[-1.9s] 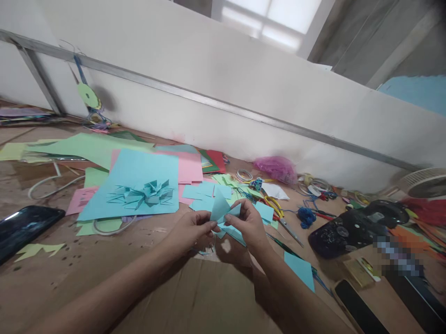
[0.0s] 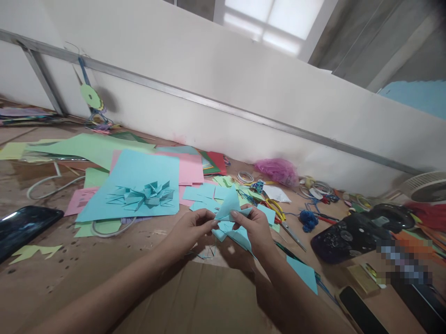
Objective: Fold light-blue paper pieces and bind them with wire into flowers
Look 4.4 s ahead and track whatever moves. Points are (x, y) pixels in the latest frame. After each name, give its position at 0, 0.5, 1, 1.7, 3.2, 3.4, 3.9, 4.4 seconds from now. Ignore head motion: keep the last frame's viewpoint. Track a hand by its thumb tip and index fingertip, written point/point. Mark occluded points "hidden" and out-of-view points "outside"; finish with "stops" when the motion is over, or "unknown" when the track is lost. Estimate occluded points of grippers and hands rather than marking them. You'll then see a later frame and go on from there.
folded light-blue paper piece: (228, 206) (222, 209) (217, 207) (220, 207) (221, 208) (218, 206) (225, 221) (227, 220)
left hand: (221, 221)/(218, 225) (223, 223)/(217, 232) (219, 218)/(213, 227) (220, 220)/(212, 230) (222, 222)/(217, 231) (217, 218)/(214, 226) (222, 232)/(214, 241) (220, 225)/(213, 237)
right hand: (232, 212)/(237, 219) (225, 219)/(229, 218) (228, 218)/(232, 215) (226, 218)/(231, 210) (223, 222)/(224, 227) (232, 214)/(237, 222) (226, 225)/(228, 222) (229, 225)/(228, 218)

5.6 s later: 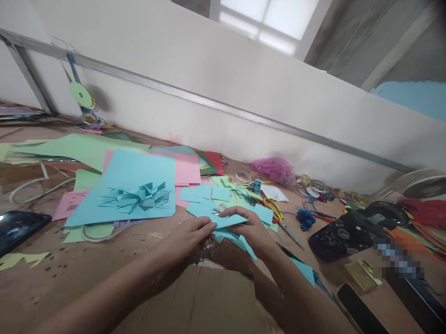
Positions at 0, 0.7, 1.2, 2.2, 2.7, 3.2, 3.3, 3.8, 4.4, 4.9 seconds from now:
left hand: (218, 224)/(209, 240) (218, 223)/(210, 239) (218, 222)/(210, 237) (215, 219)/(209, 228) (218, 221)/(215, 232) (216, 218)/(208, 229) (216, 219)/(209, 229) (219, 221)/(211, 233) (216, 232)/(206, 245) (214, 221)/(205, 233)
right hand: (227, 228)/(222, 217) (226, 221)/(226, 213) (226, 218)/(226, 219) (230, 214)/(232, 219) (225, 219)/(229, 225) (226, 217)/(231, 224) (225, 216)/(232, 225) (224, 219)/(226, 223) (218, 230)/(216, 233) (236, 208)/(235, 209)

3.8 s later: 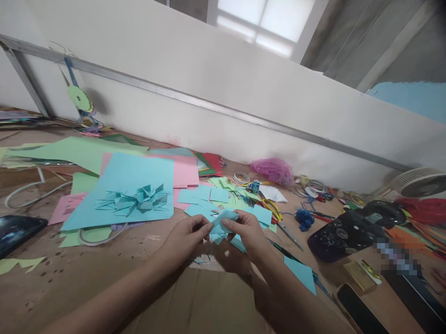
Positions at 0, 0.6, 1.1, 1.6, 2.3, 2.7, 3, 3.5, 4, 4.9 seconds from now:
folded light-blue paper piece: (222, 222) (223, 230) (219, 221) (217, 220) (205, 208) (208, 208) (209, 215) (211, 216) (212, 216) (214, 219)
small red-handled thread snips: (219, 215) (219, 215) (219, 215) (219, 215) (219, 215) (219, 215) (228, 217) (240, 205) (236, 209) (231, 217)
left hand: (217, 223)/(210, 235) (214, 234)/(205, 247) (213, 223)/(203, 235) (214, 222)/(205, 232) (205, 210)/(197, 219) (206, 211)/(197, 222) (207, 216)/(198, 226) (210, 218)/(200, 227) (210, 219)/(201, 228) (212, 220)/(205, 227)
right hand: (222, 220)/(224, 224) (216, 232)/(214, 234) (234, 209)/(233, 211) (228, 215)/(229, 222) (234, 228)/(224, 219) (246, 236)/(237, 232) (239, 220)/(228, 213) (248, 219)/(241, 213) (240, 219)/(239, 212) (233, 214)/(230, 228)

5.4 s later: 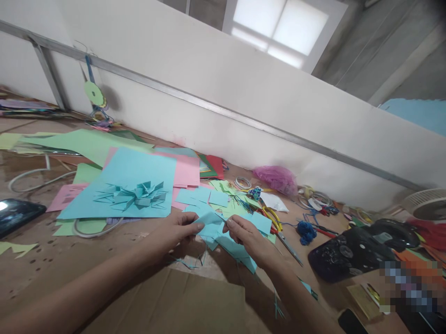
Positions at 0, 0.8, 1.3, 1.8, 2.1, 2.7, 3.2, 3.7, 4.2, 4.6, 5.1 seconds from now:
folded light-blue paper piece: (210, 223) (211, 225) (211, 230) (212, 232) (211, 229) (212, 228) (221, 223) (211, 234) stops
small red-handled thread snips: (225, 221) (225, 221) (223, 223) (222, 224) (227, 217) hidden hidden (234, 221) stops
left hand: (207, 224)/(198, 231) (209, 225)/(198, 234) (208, 229)/(197, 239) (212, 233)/(201, 242) (211, 230)/(197, 239) (212, 227)/(200, 238) (209, 222)/(203, 231) (215, 230)/(206, 236) (212, 226)/(204, 234) (216, 231)/(209, 236) (219, 235)/(212, 239)
right hand: (228, 220)/(225, 234) (226, 220)/(226, 235) (225, 222)/(224, 236) (224, 223)/(226, 237) (232, 215)/(228, 229) (220, 226)/(217, 226) (230, 219)/(232, 226) (220, 243)/(212, 239) (221, 238)/(212, 235) (218, 237)/(217, 238) (221, 238)/(221, 238)

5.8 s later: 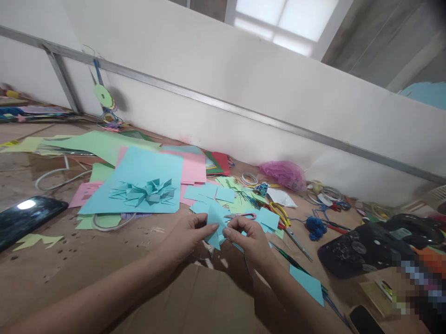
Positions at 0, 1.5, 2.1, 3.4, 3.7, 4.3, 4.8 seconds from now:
folded light-blue paper piece: (216, 228) (217, 223) (221, 222) (228, 225) (226, 228) (225, 229) (222, 229)
left hand: (224, 225)/(222, 228) (217, 232)/(215, 231) (222, 238)/(224, 234) (224, 226)/(217, 237) (226, 227)/(216, 239) (225, 225)/(216, 236) (223, 222)/(215, 234)
right hand: (225, 229)/(229, 237) (227, 236)/(220, 233) (228, 232)/(228, 237) (226, 230)/(224, 225) (226, 228)/(226, 230) (225, 230)/(231, 233) (223, 230)/(228, 234)

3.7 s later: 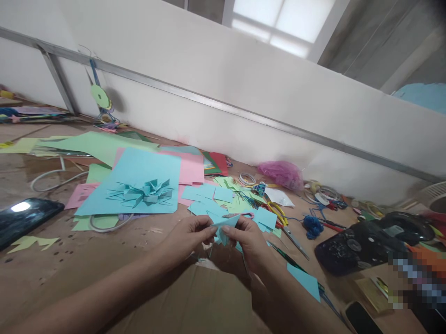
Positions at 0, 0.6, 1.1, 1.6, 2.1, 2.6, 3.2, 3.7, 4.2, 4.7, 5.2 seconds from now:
folded light-blue paper piece: (224, 228) (222, 228) (219, 229) (218, 228) (216, 228) (217, 230) (214, 224) (211, 230) (212, 238) (212, 241) (212, 235)
left hand: (223, 226)/(214, 239) (222, 225)/(213, 236) (221, 222)/(213, 233) (219, 225)/(210, 236) (216, 225)/(205, 234) (217, 225)/(210, 235) (216, 220)/(208, 229) (212, 216)/(202, 222) (216, 227)/(207, 232) stops
right hand: (223, 228)/(223, 229) (222, 230)/(229, 233) (220, 230)/(225, 234) (220, 230)/(224, 235) (220, 228)/(224, 233) (217, 232)/(224, 238) (213, 234)/(222, 244) (224, 236)/(218, 229) (224, 242)/(213, 243) (225, 246)/(209, 245) (217, 241)/(212, 246)

